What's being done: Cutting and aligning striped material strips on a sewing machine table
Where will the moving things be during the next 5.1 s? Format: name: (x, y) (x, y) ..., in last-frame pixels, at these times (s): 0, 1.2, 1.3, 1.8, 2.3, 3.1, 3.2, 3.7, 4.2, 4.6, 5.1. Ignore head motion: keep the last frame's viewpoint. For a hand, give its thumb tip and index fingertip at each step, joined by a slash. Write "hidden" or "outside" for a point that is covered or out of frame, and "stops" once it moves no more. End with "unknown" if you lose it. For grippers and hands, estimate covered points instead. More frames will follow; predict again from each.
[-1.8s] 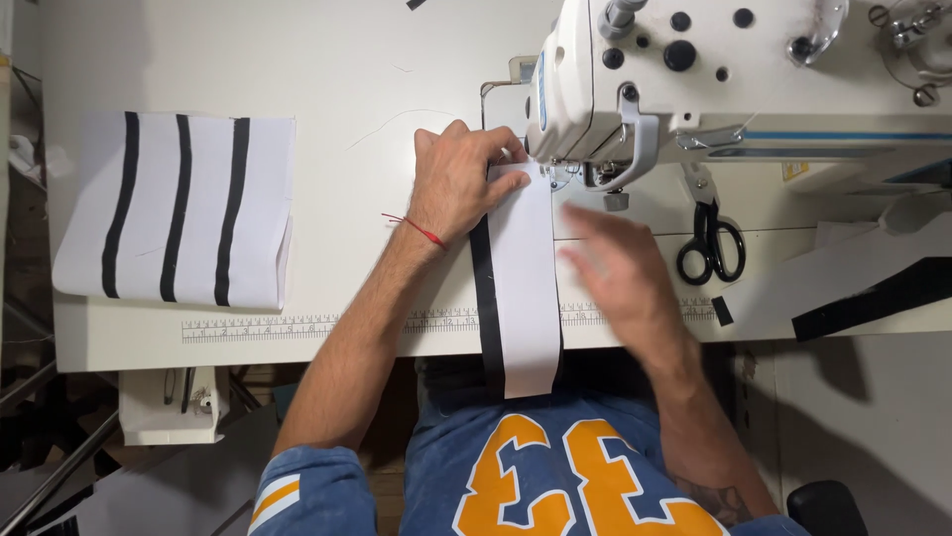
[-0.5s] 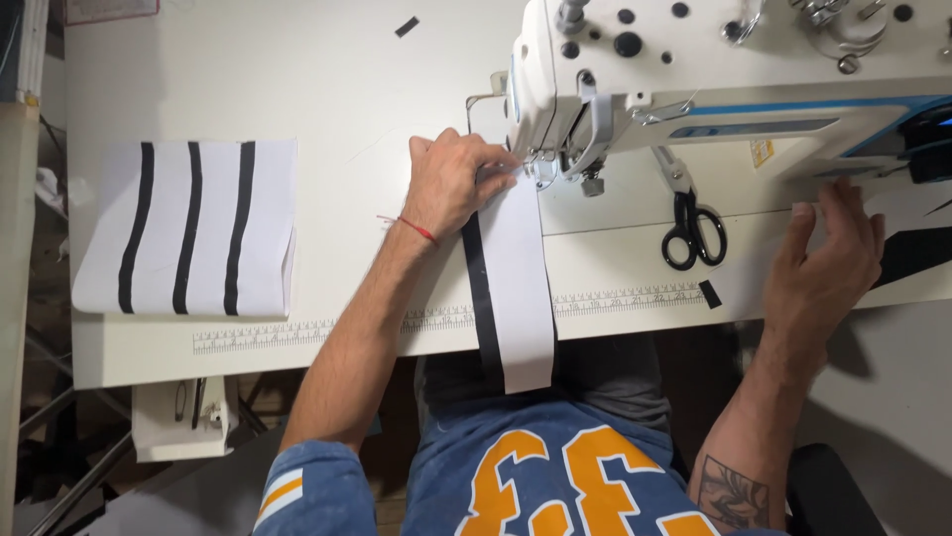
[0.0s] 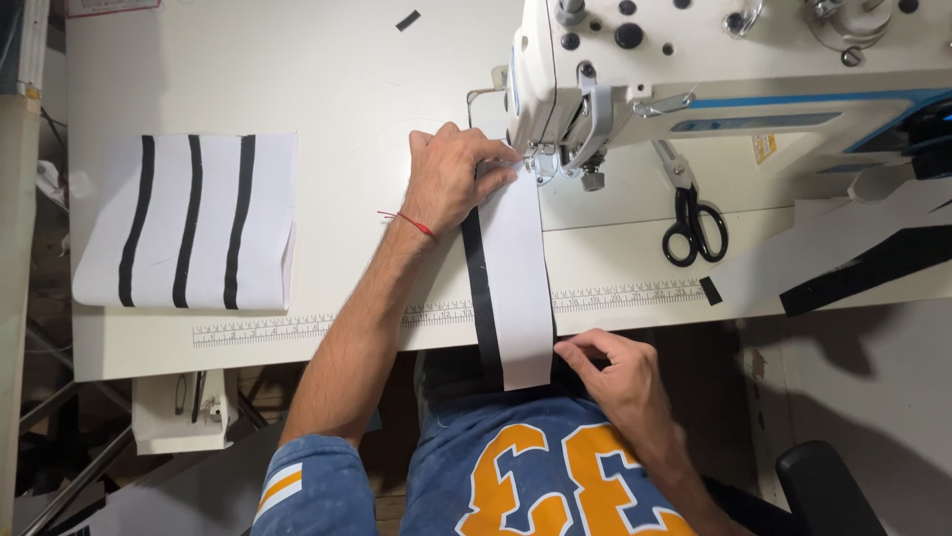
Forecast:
left hand: (510, 177)/(513, 163) (533, 262)/(526, 193) (532, 259)/(527, 191) (530, 237)/(523, 176) (538, 265)/(532, 201) (540, 267)/(532, 199) (539, 268)/(532, 199) (515, 262)/(520, 224) (488, 272)/(513, 272) (494, 270)/(498, 272) (529, 319)/(532, 268)
right hand: (562, 343)/(565, 351) (540, 353)/(545, 362) (540, 352)/(546, 360) (550, 352)/(549, 355) (541, 378)/(557, 360) (544, 370)/(554, 382) (540, 374)/(554, 383) (539, 371)/(556, 359) (540, 376)/(555, 353) (539, 379)/(563, 344) (532, 384)/(551, 315)

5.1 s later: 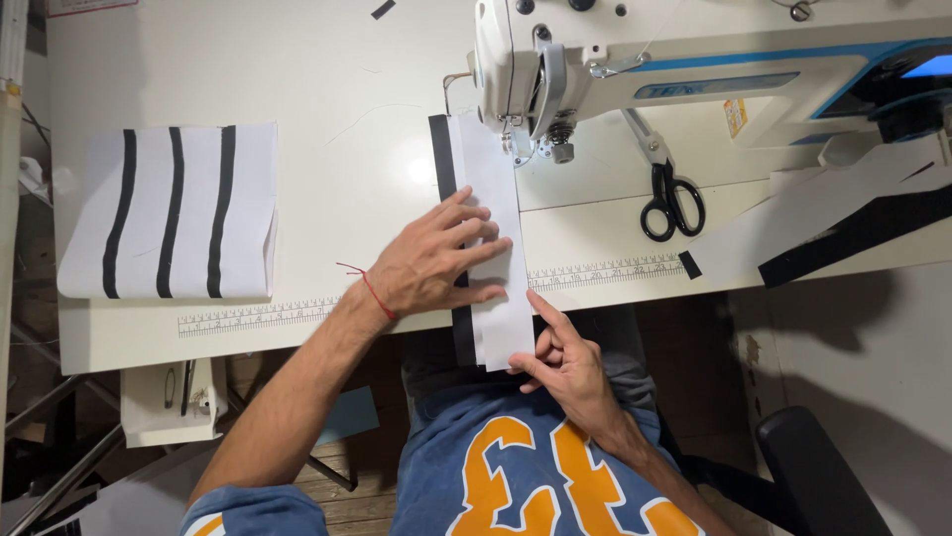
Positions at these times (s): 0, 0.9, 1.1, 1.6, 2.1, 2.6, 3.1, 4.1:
long white fabric strip with black bands: (485, 243) (488, 248) (487, 249) (489, 246) (489, 242) (491, 237) (488, 222) (486, 178)
left hand: (507, 296)/(509, 245) (504, 209)/(506, 212) (487, 140)/(482, 131) (486, 110)/(473, 123) (462, 107)/(470, 120) (462, 96)/(472, 108) (458, 79)/(470, 92) (456, 43)/(470, 58)
right hand: (514, 362)/(532, 294) (512, 364)/(526, 287) (513, 366)/(526, 288) (513, 366)/(527, 288) (518, 365)/(528, 285) (521, 355)/(528, 276) (506, 343)/(526, 264) (511, 293)/(522, 236)

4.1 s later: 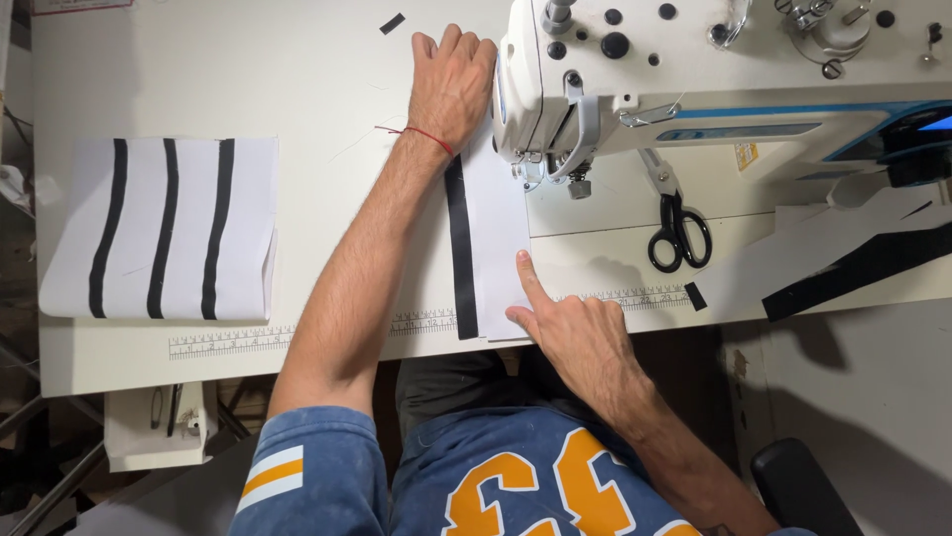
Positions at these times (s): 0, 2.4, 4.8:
long white fabric strip with black bands: (489, 198) (478, 135) (469, 129)
left hand: (462, 58)/(476, 74) (483, 24)/(472, 26) unknown
right hand: (512, 316)/(525, 258) (525, 289)/(540, 243) (517, 281)/(505, 251)

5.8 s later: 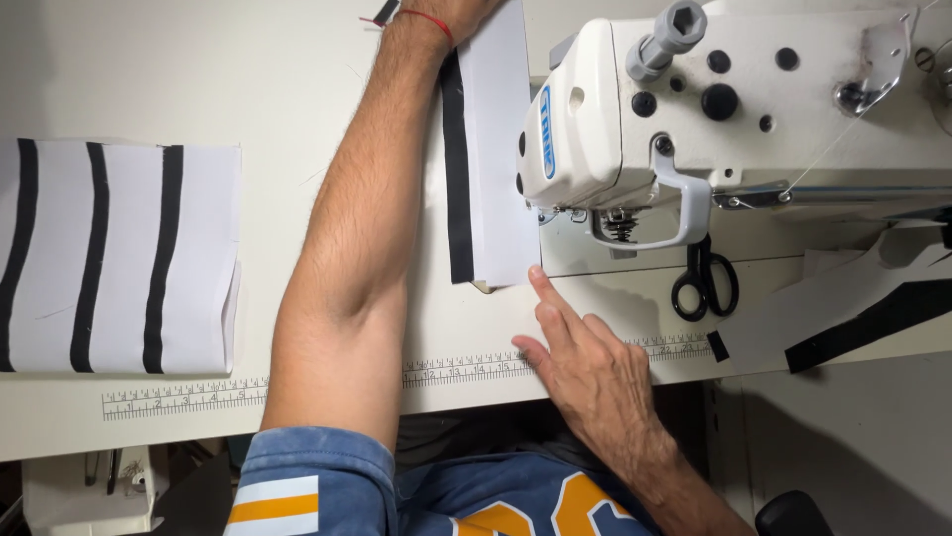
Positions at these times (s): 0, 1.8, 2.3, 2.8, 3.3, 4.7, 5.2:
long white fabric strip with black bands: (489, 127) hidden hidden hidden (260, 202) (260, 271) (349, 481)
black-handled scissors: (698, 249) (698, 249) (698, 249) (687, 267) (533, 386) (631, 306) (631, 306)
right hand: (513, 343)/(547, 322) (806, 300)/(910, 231) (773, 325)/(843, 280) (691, 315)/(727, 269) (561, 428)/(511, 412) (351, 346)/(344, 276) (363, 392)/(358, 328)

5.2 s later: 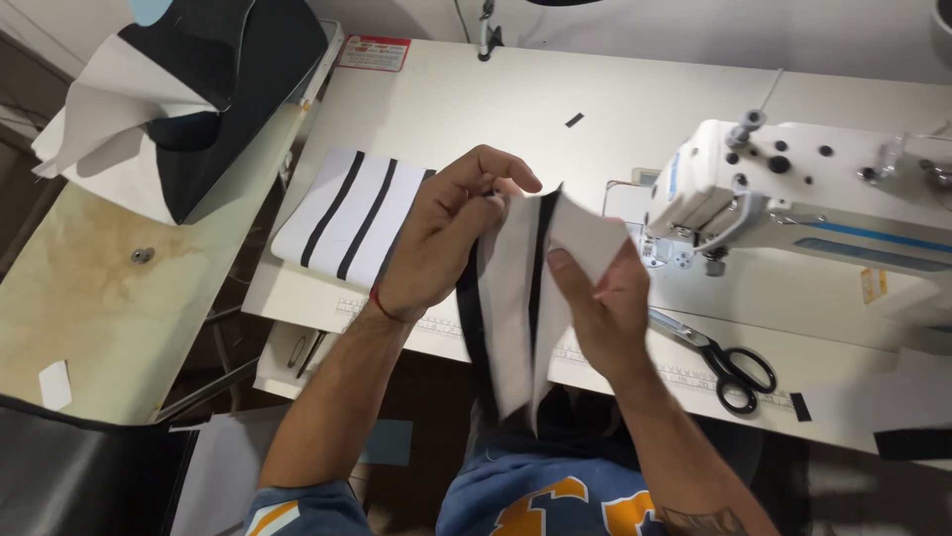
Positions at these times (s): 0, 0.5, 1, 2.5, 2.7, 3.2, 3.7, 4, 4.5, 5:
long white fabric strip with black bands: (535, 298) (633, 345) (636, 365) (628, 371) (633, 369) (636, 386) (628, 372) (632, 372) (632, 364) (628, 357)
black-handled scissors: (716, 356) (716, 356) (729, 339) (811, 300) stops
left hand: (497, 204)/(529, 178) (699, 299)/(670, 289) (674, 291)/(643, 297) (651, 334)/(654, 271) (652, 326)/(654, 272) (603, 270)/(599, 216) (644, 328)/(654, 268) (644, 321)/(658, 264) stops
right hand: (552, 259)/(558, 228) (660, 313)/(699, 320) (729, 355)/(720, 338) (644, 310)/(672, 264) (660, 296)/(675, 263) (655, 312)/(659, 280) (654, 304)/(663, 278) (665, 298)/(667, 264) (673, 294)/(665, 253) (671, 291)/(663, 253)

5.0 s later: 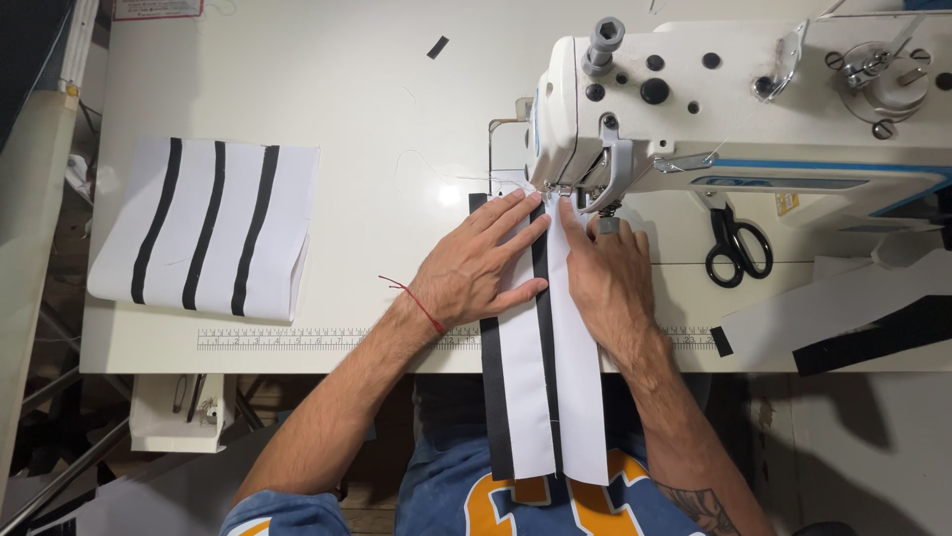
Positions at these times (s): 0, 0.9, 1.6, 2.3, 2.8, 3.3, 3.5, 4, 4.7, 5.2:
long white fabric strip with black bands: (540, 332) (541, 337) (541, 338) (541, 335) (539, 336) (542, 317) (541, 319) (540, 295) (542, 278) (538, 274)
left hand: (547, 285)/(551, 215) (563, 310)/(556, 243) (561, 310)/(555, 242) (563, 310)/(558, 241) (563, 311)/(557, 242) (559, 306)/(561, 243) (549, 318)/(555, 242) (541, 303)/(540, 221) (552, 338)/(548, 254) (540, 346)/(546, 250)
right hand: (579, 245)/(563, 204) (589, 220)/(609, 203) (767, 250)/(809, 234) (785, 261)/(845, 237) (663, 276)/(692, 237) (560, 302)/(557, 253) (559, 304)/(558, 251) (570, 288)/(567, 237) (554, 313)/(547, 265) (550, 325)/(552, 268)

